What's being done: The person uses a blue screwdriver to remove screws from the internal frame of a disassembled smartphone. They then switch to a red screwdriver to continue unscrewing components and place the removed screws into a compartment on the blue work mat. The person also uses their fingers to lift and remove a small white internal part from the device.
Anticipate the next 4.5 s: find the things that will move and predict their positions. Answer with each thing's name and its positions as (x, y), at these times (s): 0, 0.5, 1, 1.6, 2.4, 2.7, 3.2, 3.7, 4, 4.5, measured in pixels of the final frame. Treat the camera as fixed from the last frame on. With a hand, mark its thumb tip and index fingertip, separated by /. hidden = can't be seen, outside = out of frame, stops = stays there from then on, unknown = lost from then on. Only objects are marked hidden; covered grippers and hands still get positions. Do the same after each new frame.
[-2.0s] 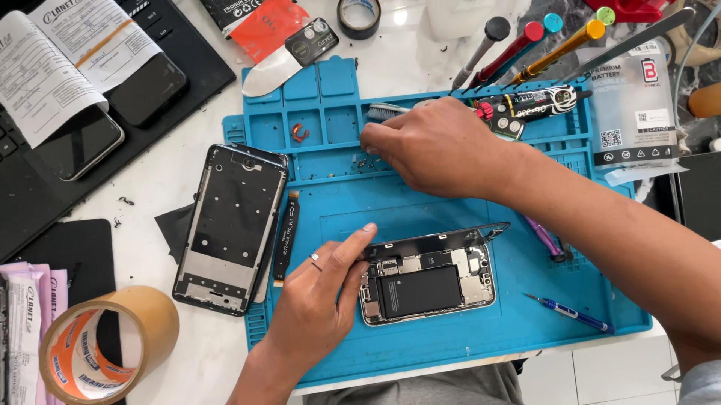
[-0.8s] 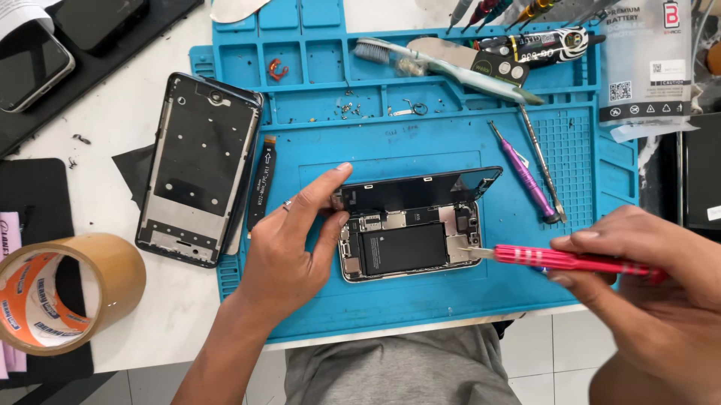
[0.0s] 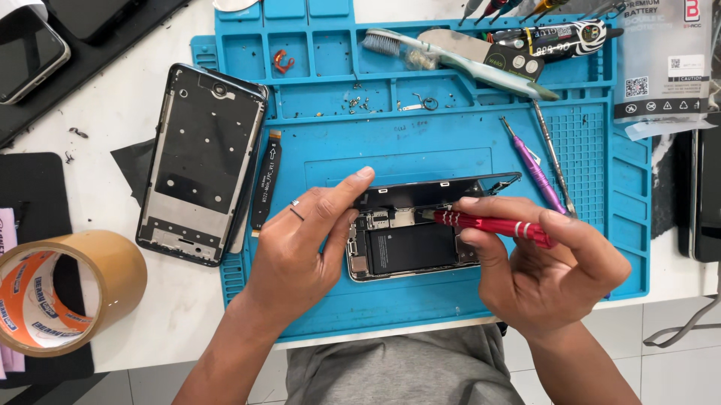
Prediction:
red precision screwdriver: (491, 225) (477, 220) (480, 218) (479, 219) hidden hidden (470, 231) (479, 234) (484, 235) (493, 238)
right hand: (471, 233)/(549, 224) (458, 226)/(528, 219) (464, 227)/(526, 217) (461, 228)/(515, 208) (438, 209)/(447, 228) (420, 213)/(441, 221) (424, 233)/(445, 214) (456, 220)/(451, 228) (460, 223)/(451, 229) (447, 223)/(461, 222)

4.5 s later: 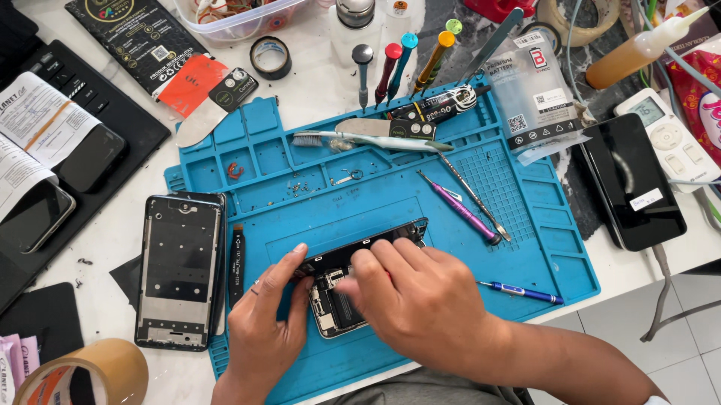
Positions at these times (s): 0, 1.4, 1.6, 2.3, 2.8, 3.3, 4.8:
red precision screwdriver: (389, 276) (407, 270) (496, 258) (519, 262) (523, 265) (506, 263) (363, 322)
right hand: (349, 272)/(363, 268) (394, 281)/(400, 255) (464, 279)/(508, 256) (513, 266)/(508, 258) (515, 271)/(474, 247) (520, 273)/(488, 238) (367, 288)/(348, 272)

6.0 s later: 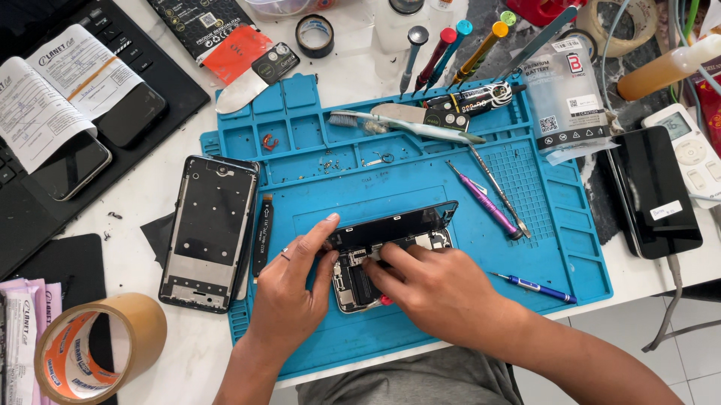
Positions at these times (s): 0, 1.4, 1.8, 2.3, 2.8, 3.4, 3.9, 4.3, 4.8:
red precision screwdriver: (385, 299) (388, 297) (407, 293) (412, 305) (394, 287) (587, 220) (575, 220) (603, 222) (542, 256)
small silver-white metal cover plate: hidden hidden hidden (392, 281) (457, 252) (537, 217) (532, 213) stops
right hand: (394, 272)/(374, 264) (380, 264)/(385, 263) (388, 278)/(385, 259) (424, 285)/(405, 287) (410, 288)/(401, 277) (541, 223)/(549, 219) (534, 216)/(541, 213) (582, 232)/(592, 192) (549, 270)/(596, 218)

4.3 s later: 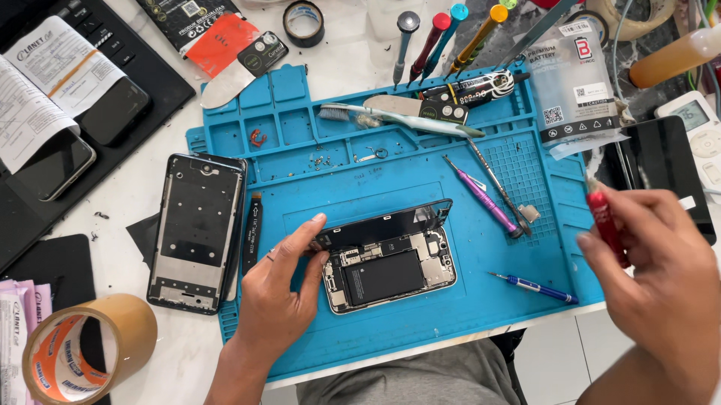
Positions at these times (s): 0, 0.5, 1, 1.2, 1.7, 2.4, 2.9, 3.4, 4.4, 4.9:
red precision screwdriver: (605, 223) (536, 263) (484, 241) (481, 240) (477, 240) (479, 242) (478, 246) (525, 241) (465, 238) (464, 236)
right hand: (583, 234)/(594, 191) (543, 278)/(595, 223) (471, 251)/(532, 239) (465, 253)/(525, 237) (464, 252)/(523, 238) (465, 253)/(525, 241) (463, 258)/(523, 244) (506, 247)/(572, 231) (451, 250)/(504, 237) (452, 247)/(505, 236)

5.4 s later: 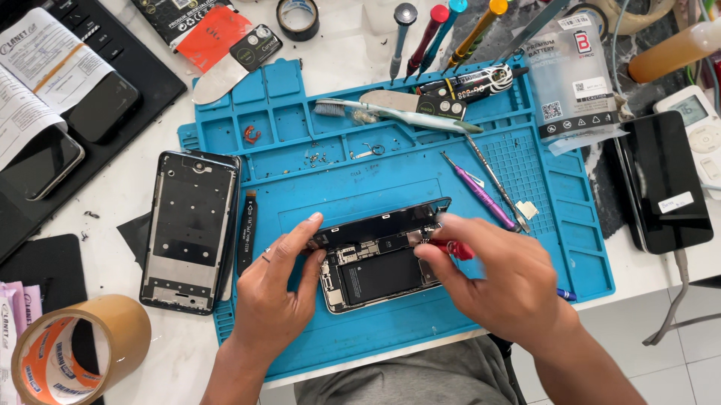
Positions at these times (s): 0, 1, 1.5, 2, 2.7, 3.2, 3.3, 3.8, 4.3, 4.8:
red precision screwdriver: (453, 247) (441, 249) (435, 249) (444, 240) (597, 258) (544, 265) (540, 265) (532, 266) (574, 214) (562, 220)
right hand: (422, 250)/(444, 225) (432, 250)/(431, 239) (443, 245)/(443, 246) (430, 250)/(443, 228) (586, 266)/(578, 247) (537, 272)/(494, 240) (535, 273)/(492, 240) (553, 285)/(525, 229) (575, 213)/(580, 209) (383, 263)/(379, 264)

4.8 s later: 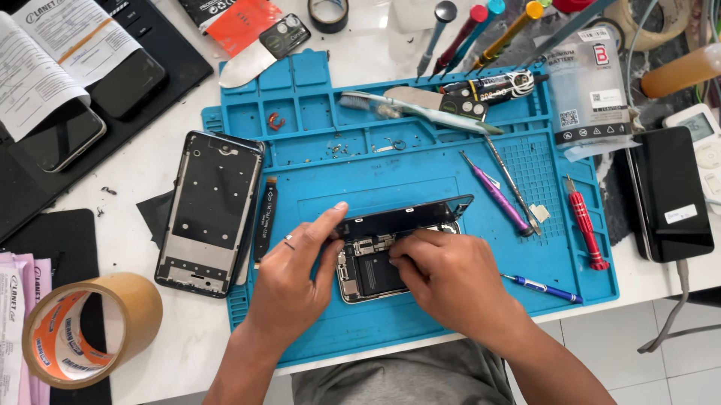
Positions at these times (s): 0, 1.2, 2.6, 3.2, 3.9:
red precision screwdriver: (584, 223) (584, 223) (598, 221) (540, 252) (507, 241)
right hand: (401, 257)/(398, 257) (391, 253)/(387, 252) (605, 232)/(609, 221) (525, 258)/(604, 249) (487, 255)/(548, 242)

